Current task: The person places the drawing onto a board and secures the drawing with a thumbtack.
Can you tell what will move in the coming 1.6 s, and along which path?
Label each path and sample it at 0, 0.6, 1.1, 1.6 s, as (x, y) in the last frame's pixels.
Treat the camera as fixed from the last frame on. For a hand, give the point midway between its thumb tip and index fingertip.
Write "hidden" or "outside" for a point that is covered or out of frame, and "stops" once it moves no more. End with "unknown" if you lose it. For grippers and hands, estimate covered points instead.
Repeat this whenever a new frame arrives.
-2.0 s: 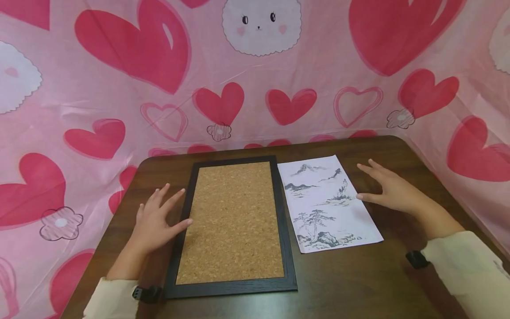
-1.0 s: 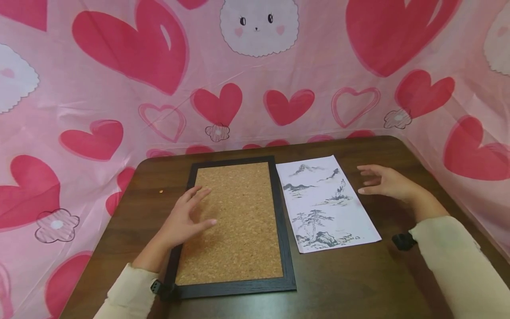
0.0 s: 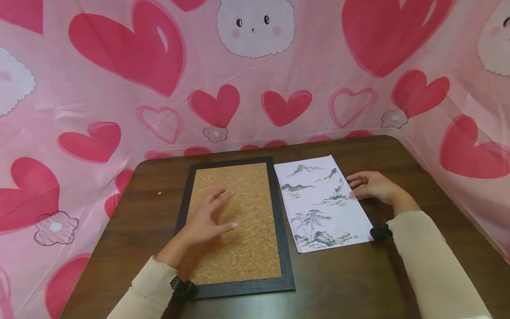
ink landscape drawing on white paper: (321, 201) (321, 194) (322, 191) (324, 185)
left hand: (235, 210) (244, 209) (257, 206) (266, 202)
right hand: (351, 188) (352, 185) (355, 184) (363, 181)

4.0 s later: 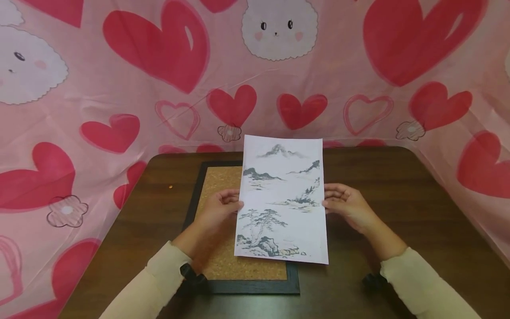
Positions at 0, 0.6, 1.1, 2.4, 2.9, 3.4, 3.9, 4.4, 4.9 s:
ink landscape drawing on white paper: (282, 198) (277, 199) (265, 206) (254, 211) stops
small orange thumbtack: (170, 186) (170, 186) (170, 186) (170, 186) (170, 186) (170, 186) (170, 186) (170, 186) (196, 169)
left hand: (242, 199) (238, 202) (227, 206) (218, 206) (209, 195) (192, 186) (184, 183) (181, 181) (183, 177)
right hand: (323, 197) (319, 197) (303, 202) (289, 200) stops

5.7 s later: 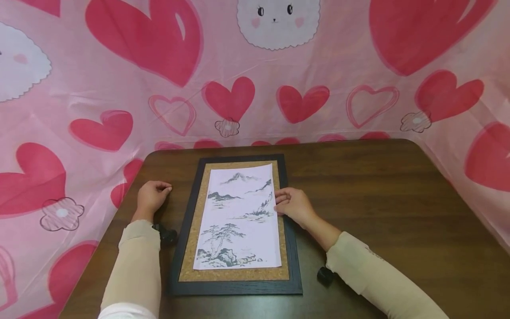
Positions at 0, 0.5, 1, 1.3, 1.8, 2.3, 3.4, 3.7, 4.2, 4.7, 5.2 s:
small orange thumbtack: (171, 187) (169, 189) (181, 190) (186, 193) (194, 193) (209, 185) (235, 170) (238, 170) stops
left hand: (167, 189) (165, 191) (178, 193) (183, 194) (193, 192) (207, 186) (233, 171) (236, 171) stops

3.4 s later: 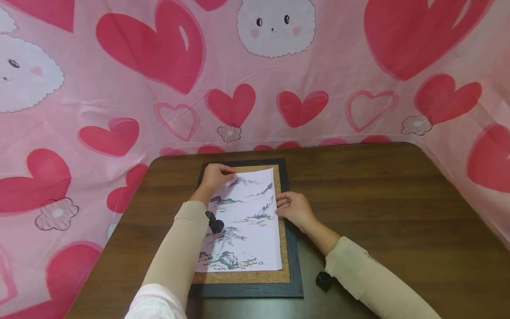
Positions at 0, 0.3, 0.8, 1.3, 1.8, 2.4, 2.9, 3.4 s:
left hand: (235, 175) (237, 174) (241, 175) (241, 175) (241, 176) (240, 176) (234, 187) (221, 195)
right hand: (275, 206) (274, 206) (275, 207) (275, 207) (275, 207) (275, 207) (277, 210) (287, 206)

